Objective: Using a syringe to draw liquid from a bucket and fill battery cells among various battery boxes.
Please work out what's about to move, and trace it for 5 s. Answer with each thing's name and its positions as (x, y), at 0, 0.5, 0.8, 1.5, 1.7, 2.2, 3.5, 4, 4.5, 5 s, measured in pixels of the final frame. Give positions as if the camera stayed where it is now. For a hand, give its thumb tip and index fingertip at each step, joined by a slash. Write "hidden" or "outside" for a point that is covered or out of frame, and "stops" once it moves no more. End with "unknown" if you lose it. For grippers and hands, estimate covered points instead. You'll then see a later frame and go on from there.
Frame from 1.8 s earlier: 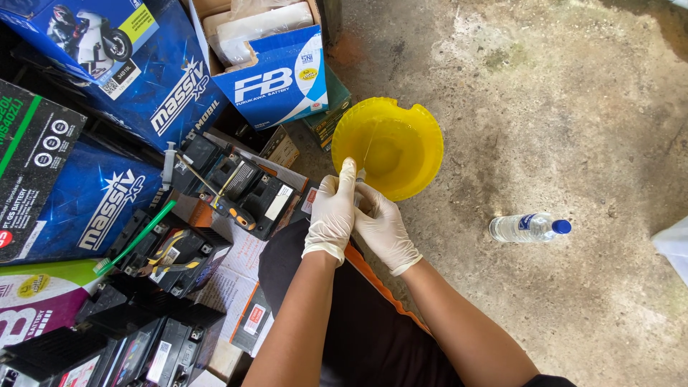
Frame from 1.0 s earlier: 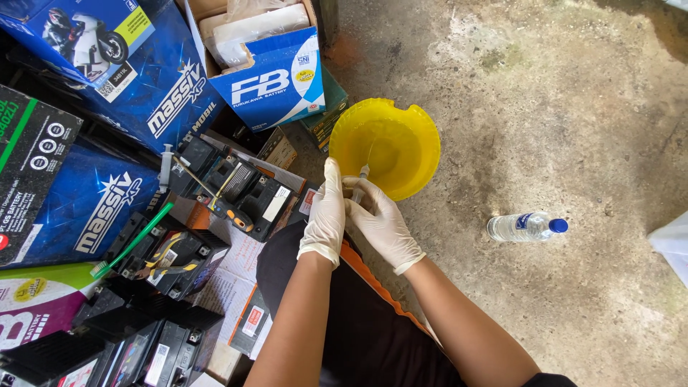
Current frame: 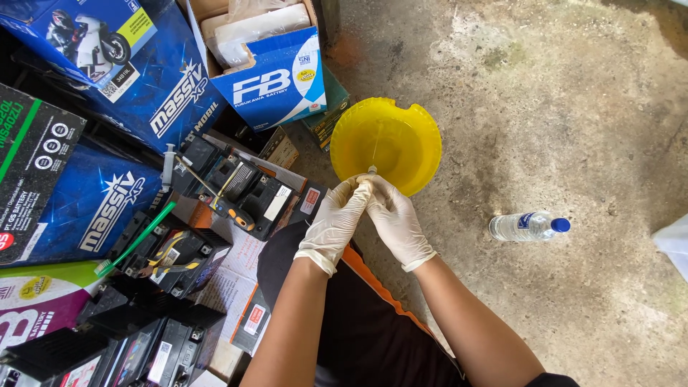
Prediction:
clear plastic syringe with needle: (370, 177) (369, 176) (370, 176) (370, 177) (369, 176) (369, 179) outside outside outside outside
left hand: (376, 177)/(376, 170) (369, 177)/(371, 173) (364, 178)/(367, 176) (362, 178)/(364, 180) (361, 179)/(363, 181) (363, 179)/(364, 183) outside/(0, 375) outside outside outside
right hand: (360, 186)/(361, 172) (362, 187)/(362, 174) (361, 189)/(363, 176) (359, 187)/(360, 174) (358, 189)/(358, 178) (360, 186)/(359, 178) outside outside outside outside

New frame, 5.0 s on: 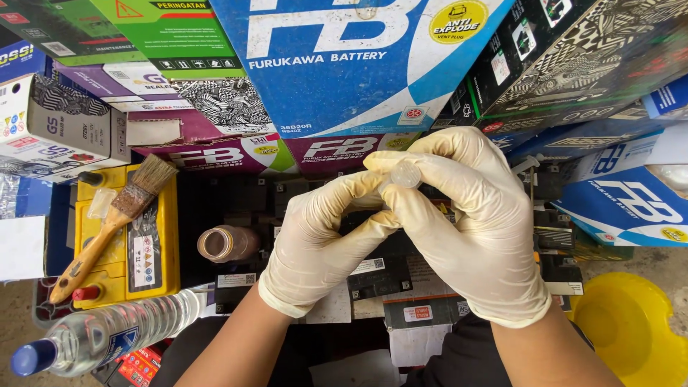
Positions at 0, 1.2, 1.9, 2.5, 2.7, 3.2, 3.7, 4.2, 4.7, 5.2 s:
left hand: (397, 218)/(400, 178) (401, 214)/(404, 200) (398, 211)/(396, 201) (398, 212)/(396, 197) (397, 212)/(397, 198) (398, 212)/(395, 200) (399, 213)/(398, 201) (398, 212)/(396, 198) (363, 187)/(391, 152) (380, 181)/(399, 133)
right hand: (395, 178)/(384, 169) (393, 168)/(373, 149) (392, 152)/(380, 131) (388, 144)/(379, 124) (385, 142)/(380, 123) (385, 144)/(381, 123) (383, 141)/(381, 120) (393, 134)/(389, 114) (390, 138)/(385, 128) (387, 146)/(379, 126)

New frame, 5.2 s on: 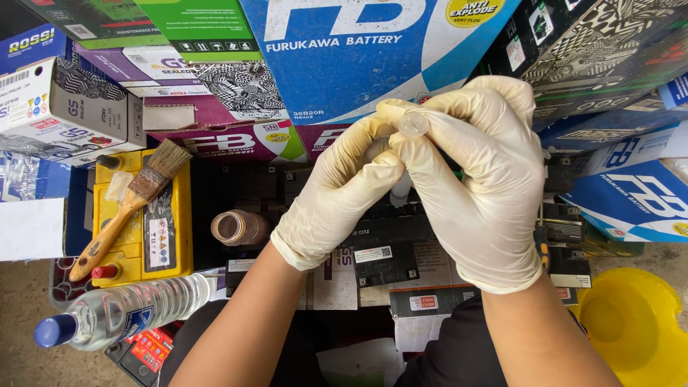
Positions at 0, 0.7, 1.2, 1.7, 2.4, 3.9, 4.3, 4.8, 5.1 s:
clear plastic syringe with needle: (405, 159) (406, 158) (405, 157) (407, 158) (426, 166) (440, 303) (657, 368) outside outside
left hand: (396, 162)/(415, 116) (401, 163)/(419, 148) (400, 165)/(418, 140) (404, 166)/(417, 146) (422, 185)/(430, 174) (465, 289)/(497, 290) outside outside outside
right hand: (405, 126)/(398, 105) (404, 119)/(402, 94) (405, 115)/(397, 92) (409, 134)/(384, 111) (436, 155)/(403, 135) (490, 351)/(465, 193) outside/(649, 348) outside outside

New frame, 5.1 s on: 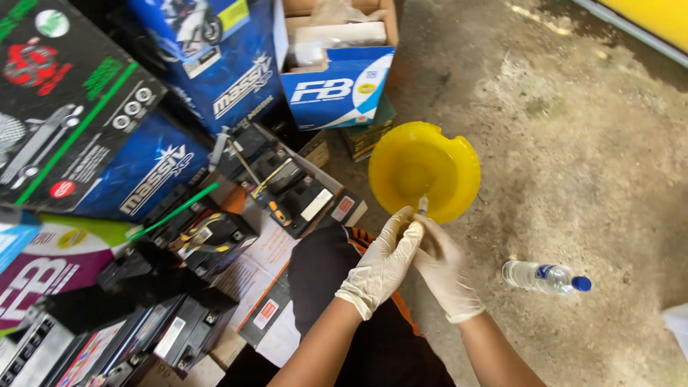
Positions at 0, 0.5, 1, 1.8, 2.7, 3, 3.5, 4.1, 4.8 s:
clear plastic syringe with needle: (420, 215) (417, 213) (412, 212) (419, 208) (414, 209) (411, 208) (411, 208) (326, 250) outside
left hand: (424, 227)/(418, 206) (429, 223)/(413, 203) (421, 208)/(406, 201) (430, 224)/(419, 212) (420, 222)/(411, 214) (417, 219)/(408, 215) (413, 221)/(404, 219) (296, 252)/(301, 221) outside
right hand: (403, 242)/(414, 212) (403, 231)/(407, 210) (392, 236)/(396, 208) (402, 227)/(405, 216) (399, 222)/(397, 213) (399, 220)/(397, 209) (397, 219)/(395, 208) (325, 257)/(306, 237) outside

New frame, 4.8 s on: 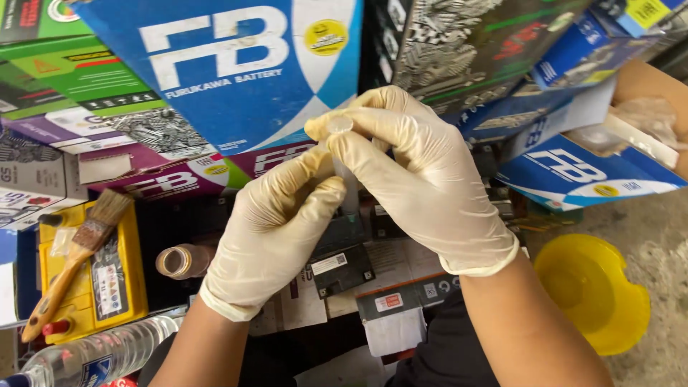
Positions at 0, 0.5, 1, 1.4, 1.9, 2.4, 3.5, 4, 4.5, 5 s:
clear plastic syringe with needle: (343, 167) (313, 149) (309, 157) (309, 173) (306, 179) (306, 175) (305, 171) (308, 175) (304, 172) (346, 178)
left hand: (337, 187)/(350, 154) (309, 175)/(319, 149) (308, 178)/(317, 150) (308, 194)/(317, 178) (306, 199)/(316, 188) (316, 196)/(320, 191) (315, 197)/(321, 189) (317, 201)/(324, 191) (313, 195)/(319, 196) (283, 204)/(291, 165)
right hand: (338, 134)/(315, 127) (309, 127)/(294, 120) (302, 136)/(287, 128) (310, 168)/(298, 158) (304, 175)/(290, 167) (296, 159)/(287, 154) (295, 150)/(288, 147) (295, 151)/(289, 155) (292, 149)/(287, 154) (338, 170)/(335, 151)

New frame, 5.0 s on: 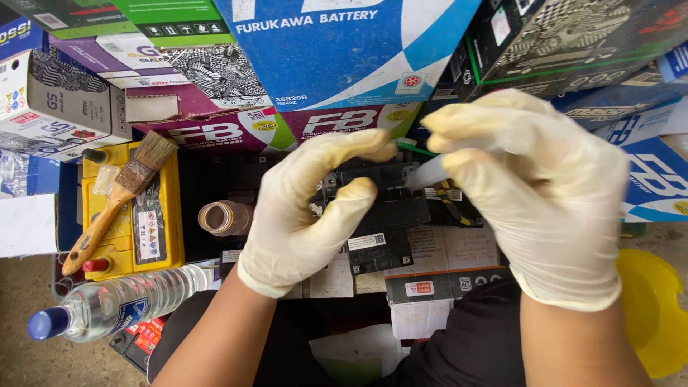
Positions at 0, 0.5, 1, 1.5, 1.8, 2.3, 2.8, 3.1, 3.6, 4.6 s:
clear plastic syringe with needle: (451, 164) (568, 316) outside (663, 366) (685, 372) (683, 369) outside outside (437, 118) (412, 133)
left hand: (370, 186)/(380, 139) (582, 308)/(606, 309) outside (686, 362)/(663, 350) outside/(676, 374) outside/(670, 373) outside (681, 295)/outside (422, 159)/(426, 110) (409, 171)/(409, 119)
right hand: (447, 154)/(440, 129) (557, 365)/(576, 350) outside (659, 380)/(663, 360) (662, 373)/(681, 360) (672, 371)/(679, 360) outside outside (450, 99)/(430, 82) (419, 125)/(399, 104)

